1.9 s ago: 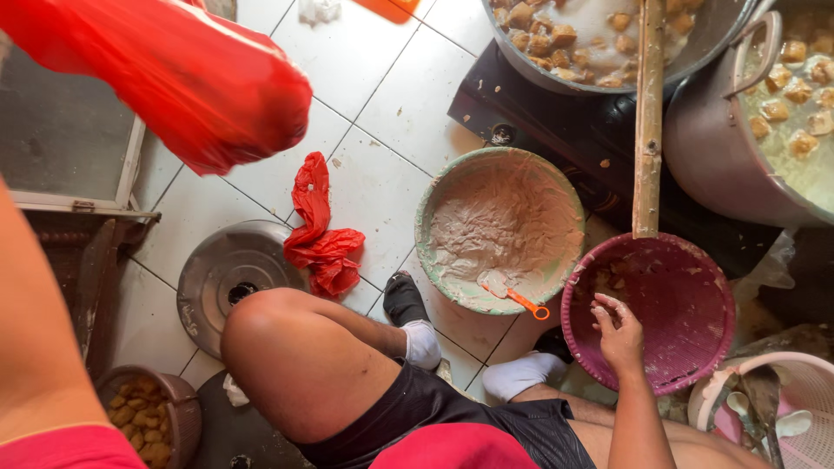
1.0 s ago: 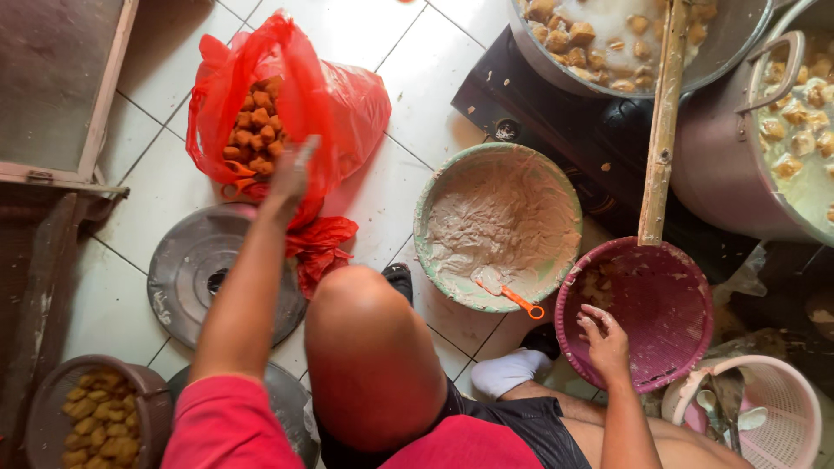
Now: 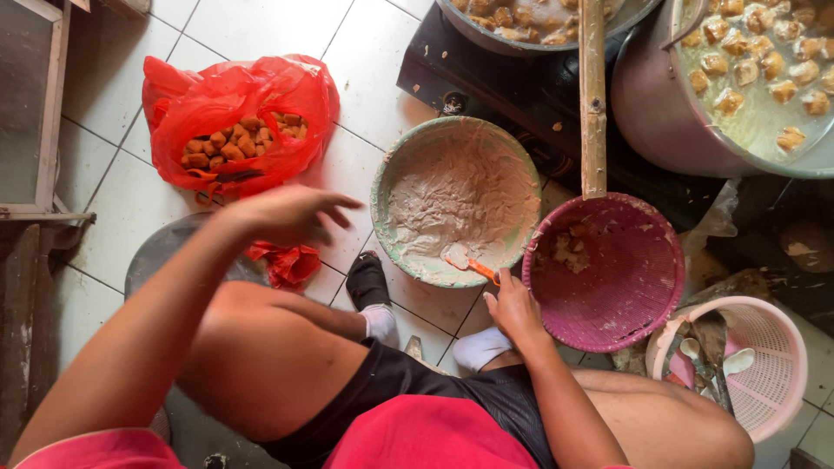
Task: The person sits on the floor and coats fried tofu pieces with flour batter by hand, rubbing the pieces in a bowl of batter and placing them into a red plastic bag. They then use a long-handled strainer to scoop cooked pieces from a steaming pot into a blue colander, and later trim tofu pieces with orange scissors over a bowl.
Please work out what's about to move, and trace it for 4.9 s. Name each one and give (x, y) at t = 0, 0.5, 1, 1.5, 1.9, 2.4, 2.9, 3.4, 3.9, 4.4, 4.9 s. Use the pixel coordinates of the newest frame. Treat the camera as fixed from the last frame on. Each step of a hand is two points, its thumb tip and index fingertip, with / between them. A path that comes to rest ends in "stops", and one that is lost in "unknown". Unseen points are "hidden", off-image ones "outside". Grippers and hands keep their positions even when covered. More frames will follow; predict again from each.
small orange spatula: (476, 266) (472, 265) (472, 265) (472, 265) (472, 265) (474, 262) (464, 258) (417, 264) (490, 251) (523, 255) (498, 257)
fried tofu piece: hidden hidden hidden hidden (500, 266) (365, 267) (387, 273) (388, 273) (450, 226) (479, 243) (448, 228)
left hand: (318, 240)/(358, 206) (461, 290)/(466, 251) (457, 303)/(460, 275) (454, 314)/(454, 295) (499, 271)/(491, 257) (353, 256)/(347, 247) (391, 265)/(386, 266) (383, 267)/(383, 268) (442, 226)/(445, 232) (472, 259)/(473, 221) (455, 244)/(445, 226)
right hand: (486, 294)/(500, 273) (519, 266)/(523, 261) (565, 240)/(591, 227) (568, 241)/(570, 232) (509, 280)/(516, 273) (497, 281)/(491, 264) (471, 257)/(473, 254) (433, 279)/(428, 274) (503, 285)/(488, 281) (546, 274)/(543, 262) (519, 279)/(515, 266)

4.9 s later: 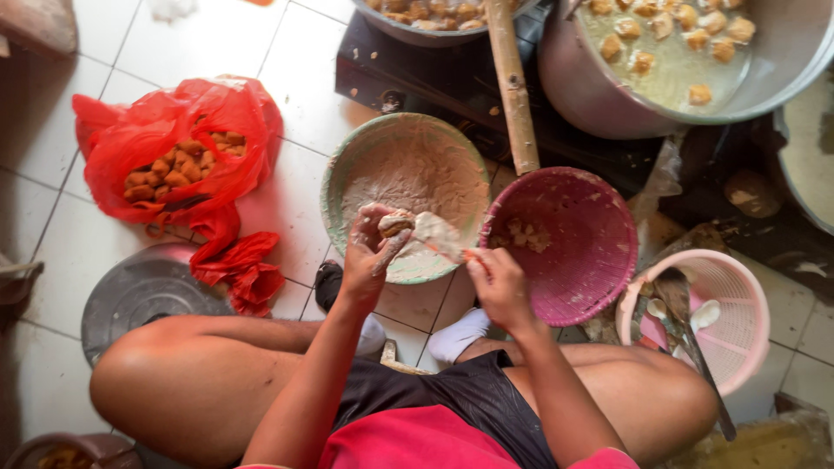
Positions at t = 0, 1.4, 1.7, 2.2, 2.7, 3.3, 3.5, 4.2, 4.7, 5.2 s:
small orange spatula: (453, 246) (427, 272) (427, 272) (427, 272) (427, 272) (427, 272) (429, 269) (392, 249) (391, 250) (445, 247)
fried tofu piece: hidden hidden hidden hidden (488, 263) (416, 278) (382, 258) (346, 276) (329, 243) (416, 238)
left hand: (403, 239)/(391, 222) (397, 296)/(372, 265) (422, 280)/(418, 257) (418, 287)/(419, 269) (491, 279)/(483, 249) (416, 284)/(421, 275) (381, 260)/(376, 255) (348, 264)/(346, 262) (323, 241)/(323, 241) (404, 233)/(408, 212)
right hand: (475, 265)/(470, 253) (513, 230)/(526, 221) (525, 232)/(533, 230) (520, 241)/(521, 233) (488, 260)/(488, 270) (428, 283)/(432, 285) (434, 278)/(447, 262) (408, 261)/(403, 254) (413, 281)/(404, 272) (461, 262)/(455, 247)

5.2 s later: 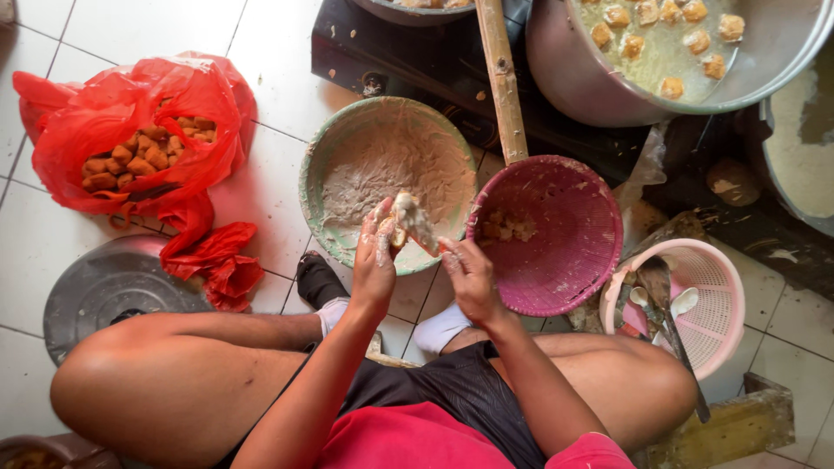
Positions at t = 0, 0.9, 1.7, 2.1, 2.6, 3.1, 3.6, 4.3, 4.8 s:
small orange spatula: (429, 237) (421, 237) (410, 260) (410, 260) (410, 260) (410, 260) (407, 258) (366, 253) (445, 218)
fried tofu piece: (399, 228) (358, 203) hidden hidden hidden hidden hidden hidden hidden
fried tofu piece: hidden hidden hidden hidden hidden (449, 242) (299, 232) (307, 231) (399, 244)
left hand: (386, 223)/(391, 200) (364, 219)/(359, 203) (342, 159)/(289, 156) (336, 242)/(296, 242) (301, 233)/(258, 230) (442, 240)/(446, 235) (290, 231)/(284, 219) (293, 235)/(291, 227) (390, 240)/(394, 222)
right hand: (445, 253)/(439, 238) (445, 251)/(442, 240) (499, 232)/(499, 222) (496, 234)/(495, 231) (500, 239)/(500, 230) (454, 249)/(456, 241) (423, 272)/(421, 262) (382, 266)/(379, 256) (425, 257)/(425, 254)

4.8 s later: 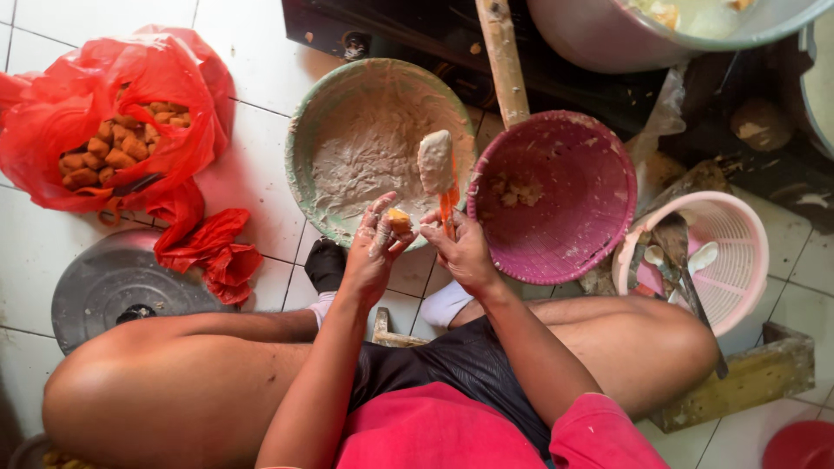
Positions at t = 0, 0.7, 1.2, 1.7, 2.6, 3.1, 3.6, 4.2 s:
small orange spatula: (444, 188) (450, 194) (448, 193) (456, 191) (432, 205) (420, 232) stops
fried tofu piece: (397, 219) (426, 236) (418, 230) (422, 228) (389, 193) (416, 178) hidden hidden
left hand: (388, 216)/(391, 196) (417, 233)/(420, 227) (420, 231)/(422, 227) (411, 220)/(419, 220) (395, 211)/(381, 173) (432, 173)/(433, 162) (391, 99)/(343, 53) (298, 218)/(307, 216)
right hand: (426, 232)/(426, 228) (431, 241)/(435, 233) (434, 231)/(439, 224) (439, 225)/(441, 225) (450, 223)/(453, 206) (420, 255)/(419, 231) (485, 211)/(484, 200) (514, 201)/(527, 178)

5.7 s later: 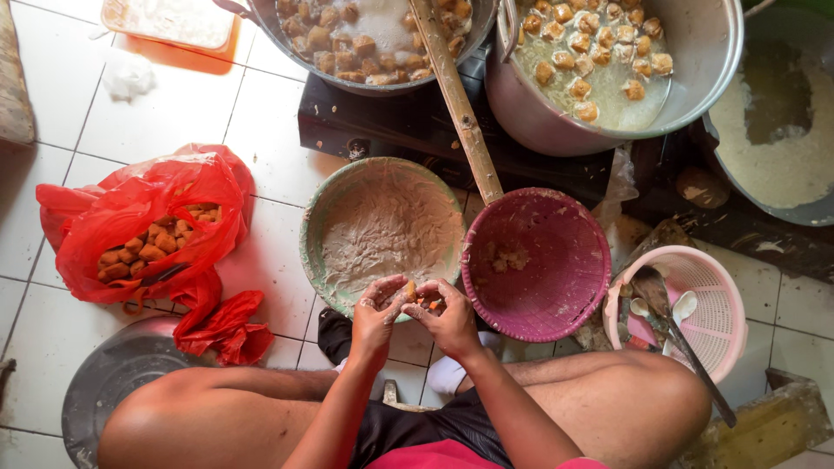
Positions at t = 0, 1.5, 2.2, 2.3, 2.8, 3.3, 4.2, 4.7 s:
small orange spatula: (421, 301) (379, 300) (402, 280) (410, 279) (436, 273) (414, 301) stops
fried tofu piece: (410, 290) (328, 309) (348, 268) (366, 268) (392, 267) (355, 285) hidden hidden
left hand: (402, 296)/(396, 278) (331, 308)/(320, 308) (345, 277)/(345, 273) (366, 276)/(367, 270) (391, 293)/(383, 268) (349, 274)/(355, 272) (298, 276)/(280, 287) (317, 283)/(307, 272)
right hand: (408, 308)/(418, 296) (393, 304)/(391, 304) (424, 317)/(417, 303) (428, 305)/(411, 303) (458, 288)/(457, 274) (432, 315)/(432, 302) (513, 267)/(512, 265) (477, 287)/(477, 277)

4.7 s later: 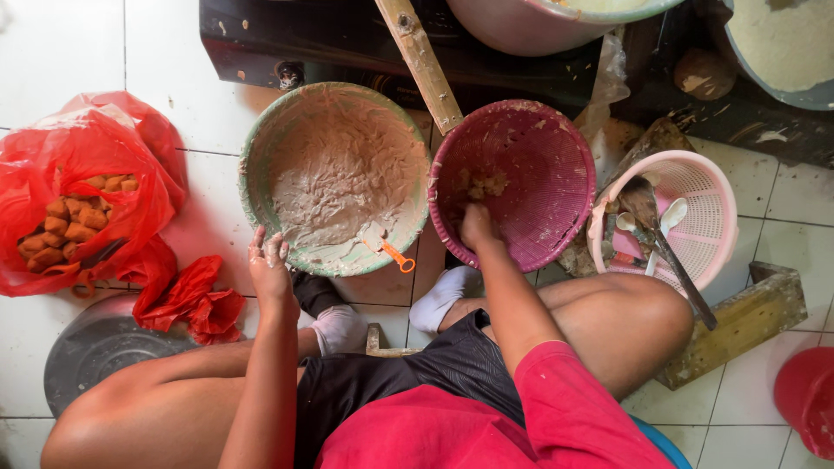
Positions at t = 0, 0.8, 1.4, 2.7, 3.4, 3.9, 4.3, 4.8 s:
small orange spatula: (387, 248) (387, 248) hidden (358, 253) (376, 217) (402, 210) (401, 221) hidden
fried tofu piece: hidden hidden (429, 203) (292, 262) (332, 207) (352, 227) (338, 223) (451, 99)
left hand: (275, 236)/(264, 224) (298, 245)/(285, 231) (415, 209)/(421, 198) (291, 257)/(290, 260) (324, 216)/(326, 212) (356, 246)/(343, 206) (341, 229)/(337, 205) (476, 113)/(429, 71)
right hand: (454, 215)/(454, 204) (472, 189)/(483, 170) (440, 202)/(432, 202) (370, 258)/(369, 255) (406, 251)/(397, 236) (431, 226)/(424, 211) (427, 238)/(421, 222) (396, 270)/(393, 239)

